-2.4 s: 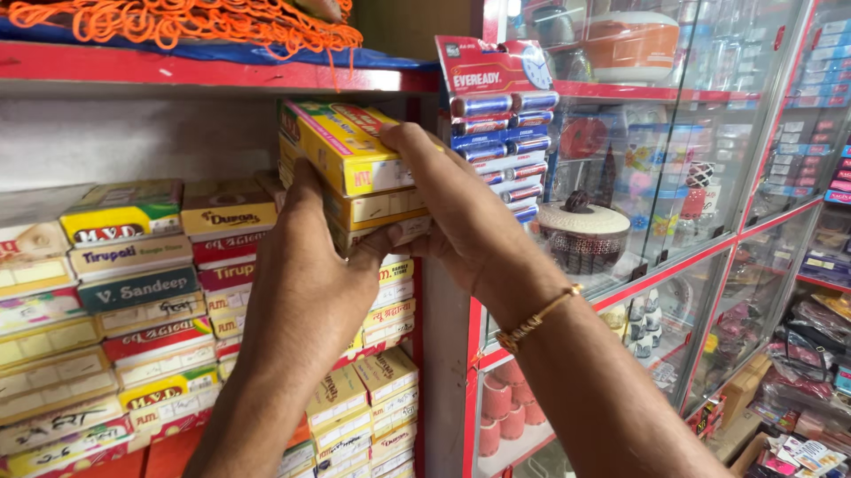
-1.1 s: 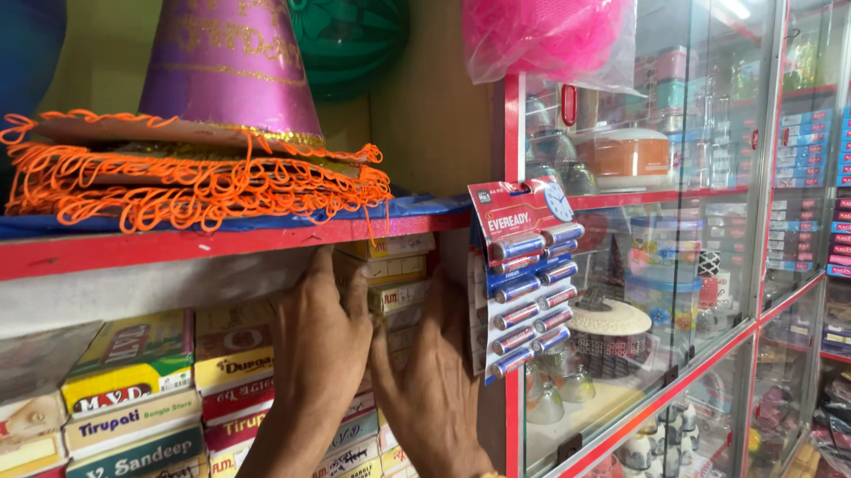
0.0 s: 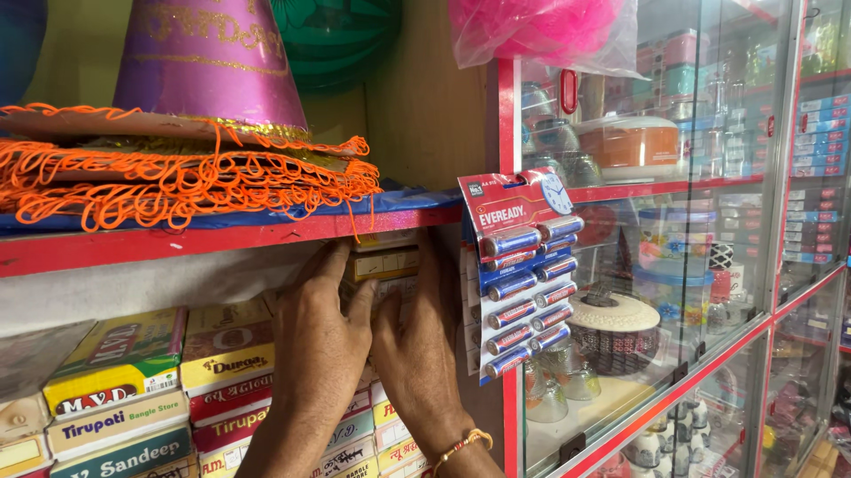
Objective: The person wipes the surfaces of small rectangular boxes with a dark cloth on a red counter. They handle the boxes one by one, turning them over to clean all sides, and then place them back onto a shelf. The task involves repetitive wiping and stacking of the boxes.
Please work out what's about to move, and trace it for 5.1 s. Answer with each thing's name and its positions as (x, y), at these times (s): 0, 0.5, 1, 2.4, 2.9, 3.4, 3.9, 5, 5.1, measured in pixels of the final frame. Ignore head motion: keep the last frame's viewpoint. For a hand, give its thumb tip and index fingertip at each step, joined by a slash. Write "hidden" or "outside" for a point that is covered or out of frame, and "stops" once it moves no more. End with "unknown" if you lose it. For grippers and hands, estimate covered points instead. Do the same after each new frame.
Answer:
stack of yellow boxes: (386, 270) (358, 278) (358, 278) hidden hidden hidden hidden hidden hidden
yellow box with white end label: (383, 243) (326, 256) (293, 306) hidden hidden hidden hidden hidden hidden
left hand: (370, 281)/(348, 241) (328, 296)/(285, 250) (249, 371)/(263, 296) outside outside unknown
right hand: (388, 293)/(425, 233) (356, 315)/(376, 243) (339, 343)/(349, 265) outside outside unknown

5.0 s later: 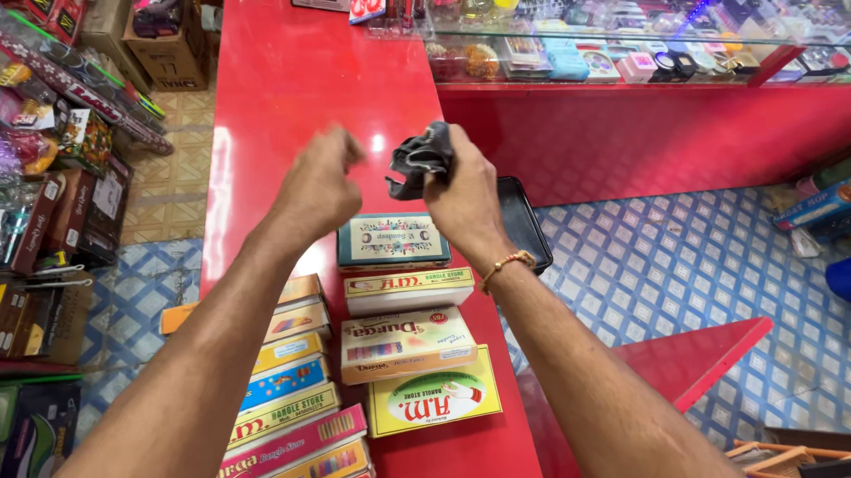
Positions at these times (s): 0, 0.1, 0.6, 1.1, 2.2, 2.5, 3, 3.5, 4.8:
dark grey cloth: (420, 159) (424, 153) (421, 153) (354, 173) (328, 161) (306, 170) (308, 160) (335, 141) (358, 137)
cream and teal floral V. Sandeep box: (392, 240) (392, 240) (364, 180) (337, 187) (338, 174) (334, 173) (342, 172) (333, 186) (336, 181)
left hand: (340, 186)/(358, 158) (350, 239)/(362, 206) (331, 168)/(363, 196) (355, 232)/(300, 197) (341, 227)/(288, 199) (340, 224)/(286, 190) (346, 229)/(298, 201) (358, 233)/(296, 207) (356, 231)/(296, 203)
right hand: (433, 164)/(431, 132) (436, 153)/(438, 124) (424, 141)/(428, 106) (351, 155)/(368, 162) (345, 191)/(330, 162) (341, 208)/(315, 181) (333, 189)/(307, 172) (345, 162)/(333, 150) (362, 171)/(347, 146)

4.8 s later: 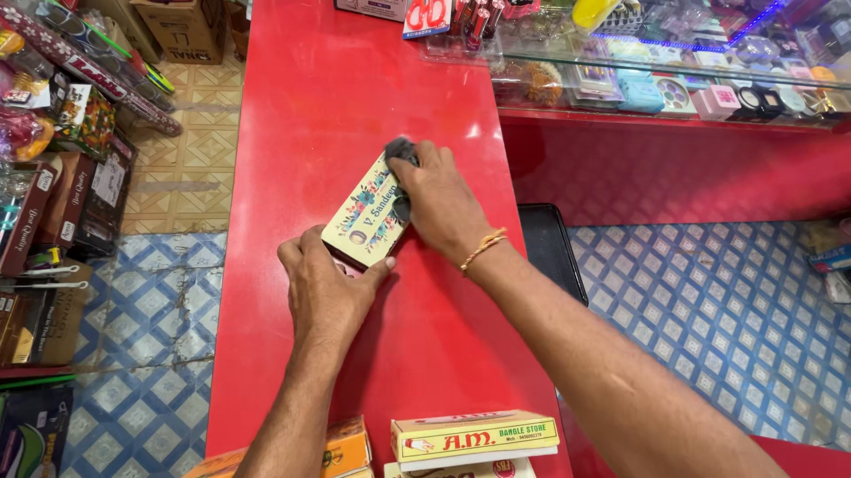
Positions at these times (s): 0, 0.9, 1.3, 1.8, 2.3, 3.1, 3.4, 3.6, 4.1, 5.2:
dark grey cloth: (400, 166) (323, 198) (318, 202) (345, 182) (414, 147) (384, 112) (372, 128) (401, 123) (360, 160) (424, 203)
cream and teal floral V. Sandeep box: (371, 212) (376, 189) (376, 188) (370, 199) (362, 187) (358, 181) (364, 190) (383, 175) (334, 227) (346, 240)
left hand: (387, 268)/(323, 232) (347, 244)/(332, 234) (347, 243)/(337, 232) (344, 252)/(332, 239) (368, 203)/(341, 178) (371, 195)/(350, 191) (373, 196)/(365, 175) (365, 209)/(355, 189) (331, 263)/(310, 247) (351, 304)/(274, 239)
right hand: (399, 200)/(384, 171) (361, 235)/(327, 202) (354, 236)/(329, 211) (372, 222)/(344, 191) (428, 168)/(405, 126) (396, 175)/(365, 120) (390, 183)/(363, 128) (421, 182)/(391, 125) (380, 183)/(357, 135) (434, 189)/(422, 161)

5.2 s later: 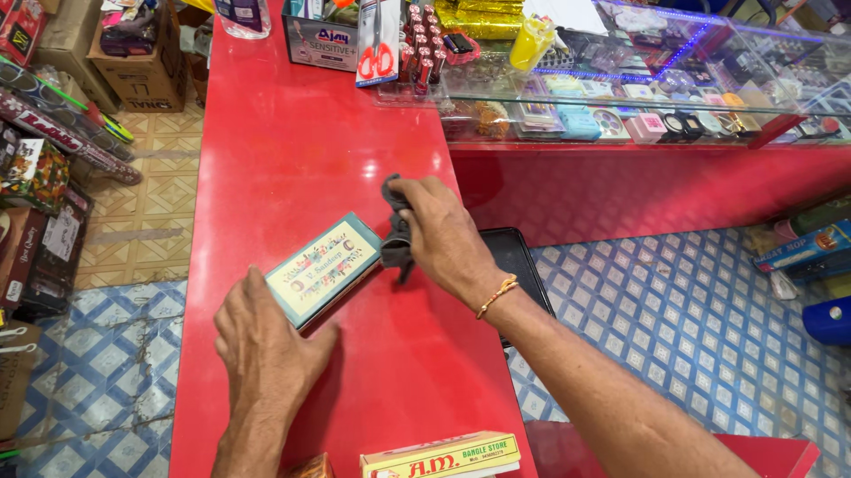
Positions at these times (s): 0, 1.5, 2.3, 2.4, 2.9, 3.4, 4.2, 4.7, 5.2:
dark grey cloth: (396, 228) (341, 237) (347, 225) (356, 212) (369, 202) (378, 203) (369, 182) (365, 185) (359, 181)
cream and teal floral V. Sandeep box: (323, 270) (307, 300) (303, 296) (320, 288) (325, 280) (333, 265) (330, 242) (315, 246) (301, 228)
left hand: (331, 332)/(250, 274) (336, 316)/(267, 263) (339, 310)/(269, 259) (339, 307)/(268, 261) (342, 307)/(275, 263) (339, 301)/(279, 258) (321, 266)/(279, 235) (319, 265)/(299, 241) (301, 237)/(273, 217)
right hand: (404, 215)/(391, 189) (332, 283)/(304, 251) (325, 281)/(312, 264) (342, 263)/(323, 242) (352, 242)/(333, 216) (387, 223)/(370, 191) (382, 220)/(357, 173) (334, 228)/(315, 198) (372, 180)/(357, 141)

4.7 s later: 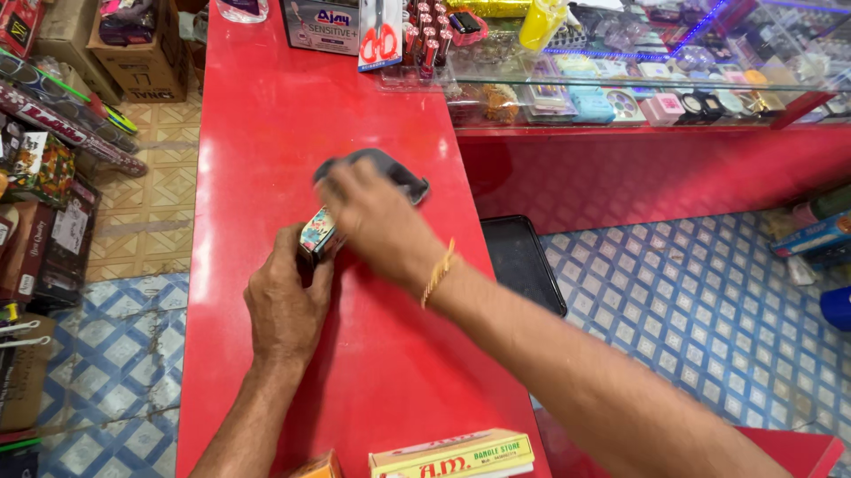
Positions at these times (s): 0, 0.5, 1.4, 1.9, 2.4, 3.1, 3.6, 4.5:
dark grey cloth: (375, 173) (369, 168) (350, 165) (337, 193) (411, 268) (483, 323) (478, 343) (362, 274)
cream and teal floral V. Sandeep box: (323, 234) (308, 213) (311, 231) (309, 220) (316, 204) (335, 189) stops
pale yellow A.M. bangle box: (452, 458) (452, 458) (452, 458) (452, 458) (452, 458) (489, 435) (387, 345) (418, 274)
left hand: (330, 255)/(309, 231) (310, 225)/(282, 206) (285, 286)/(292, 221) (350, 274)/(274, 232) (374, 278)/(347, 237) (418, 371)/(427, 347) (357, 360)/(319, 304) (384, 342)/(313, 255)
right hand: (345, 217)/(325, 187) (383, 167)/(366, 127) (377, 154)/(349, 109) (347, 234)/(323, 204) (420, 256)/(396, 220) (502, 316)/(480, 284) (504, 310)/(484, 278) (391, 317)/(365, 275)

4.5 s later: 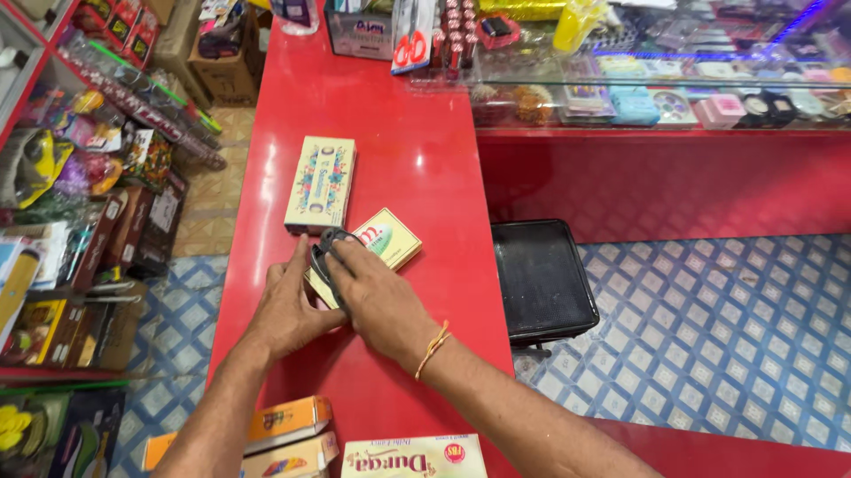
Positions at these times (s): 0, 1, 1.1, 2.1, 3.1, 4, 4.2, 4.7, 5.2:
dark grey cloth: (330, 252) (363, 222) (365, 224) (303, 272) (358, 224) (349, 207) (283, 259) (328, 214) (329, 209)
pale yellow A.M. bangle box: (370, 252) (323, 271) (328, 268) (346, 266) (327, 274) (324, 266) (334, 246) (311, 267) (312, 261)
left hand: (354, 317)/(301, 238) (347, 304)/(300, 254) (349, 304)/(301, 253) (338, 320)/(303, 278) (339, 312)/(307, 275) (329, 299)/(312, 275) (330, 299)/(306, 281) (318, 302)/(307, 281) (324, 291)/(302, 273)
right hand: (354, 292)/(332, 254) (379, 254)/(358, 219) (379, 265)/(359, 229) (333, 308)/(309, 274) (379, 272)/(357, 238) (358, 234)/(337, 209) (321, 282)/(293, 260) (342, 244)/(320, 220) (325, 229)/(316, 212)

